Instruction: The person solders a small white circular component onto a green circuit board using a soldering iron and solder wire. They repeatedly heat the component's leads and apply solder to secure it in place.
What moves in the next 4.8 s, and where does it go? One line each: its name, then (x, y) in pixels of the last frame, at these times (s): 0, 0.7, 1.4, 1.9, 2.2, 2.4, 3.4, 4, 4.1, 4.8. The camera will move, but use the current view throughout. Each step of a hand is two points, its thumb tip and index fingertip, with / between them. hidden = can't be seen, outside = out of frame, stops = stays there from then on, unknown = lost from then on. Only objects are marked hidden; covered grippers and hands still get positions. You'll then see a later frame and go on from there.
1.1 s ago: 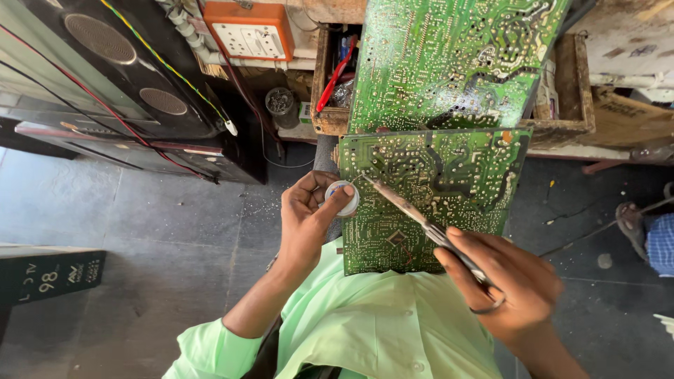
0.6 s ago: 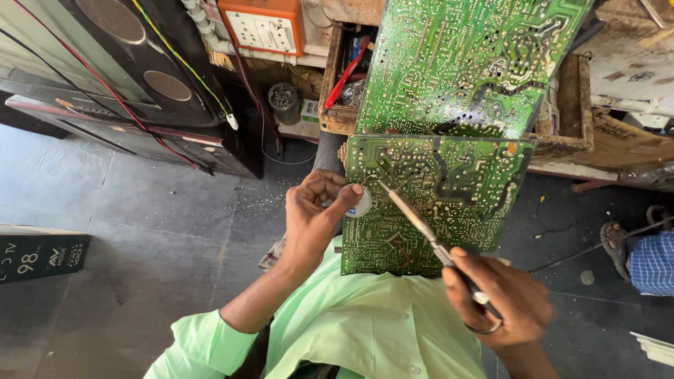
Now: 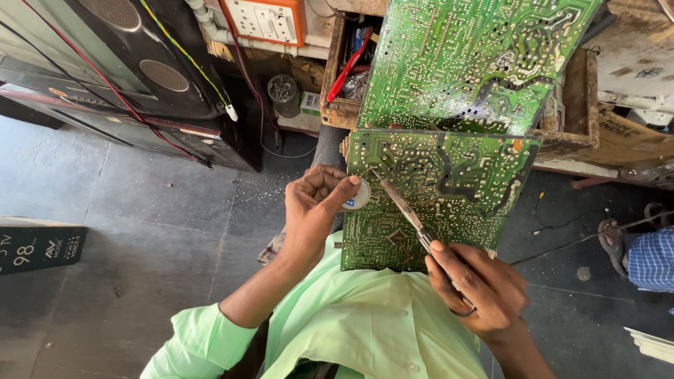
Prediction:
soldering iron: (423, 235) (422, 233) (420, 229) (419, 224) (419, 222) (421, 219) (433, 225) (447, 235) (446, 204) (459, 164)
small white spool of wick: (355, 193) (356, 193) (356, 192) (355, 190) (355, 189) (356, 189) (356, 196) (250, 201) (249, 162) (407, 215)
left hand: (355, 180)/(352, 185) (354, 181)/(351, 185) (356, 178)/(350, 192) (359, 181)/(352, 187) (360, 186)/(352, 186) (359, 185)/(351, 186) (362, 191)/(354, 191) (250, 189)/(238, 190) (258, 173)/(248, 172) (411, 208)/(400, 208)
right hand: (432, 255)/(438, 242) (431, 254)/(433, 242) (425, 257)/(436, 234) (427, 248)/(440, 227) (427, 247)/(437, 228) (430, 243)/(443, 222) (448, 251)/(461, 230) (483, 258)/(481, 226) (480, 251)/(480, 221) (462, 215)/(478, 206)

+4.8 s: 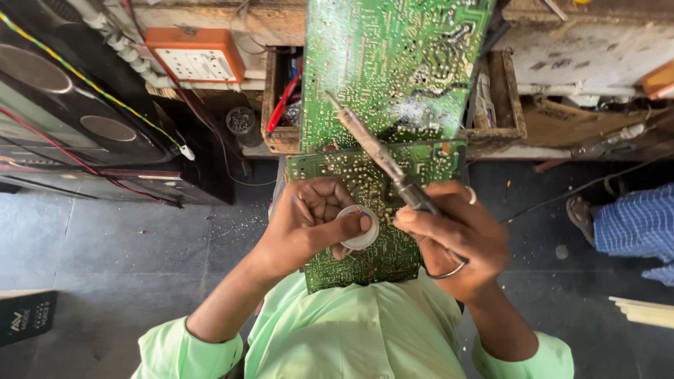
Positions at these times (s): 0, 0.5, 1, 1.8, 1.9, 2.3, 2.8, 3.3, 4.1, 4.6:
soldering iron: (394, 174) (665, 133) (580, 151) (616, 130) (622, 130) (670, 120) outside outside outside outside
small white spool of wick: (357, 226) (384, 211) (500, 195) (517, 184) (517, 179) (513, 193) (538, 139) hidden hidden hidden
left hand: (359, 219)/(350, 220) (390, 205)/(386, 205) (510, 189)/(514, 176) (517, 198)/(536, 171) (519, 188)/(535, 163) (523, 210)/(529, 201) (574, 149)/(557, 146) (604, 5)/outside (571, 20)/outside unknown
right hand: (405, 220)/(413, 210) (570, 191)/(597, 182) (555, 202)/(573, 197) (569, 180)/(590, 174) (568, 184)/(586, 178) (599, 184)/(630, 177) (625, 166)/(653, 162) outside outside outside

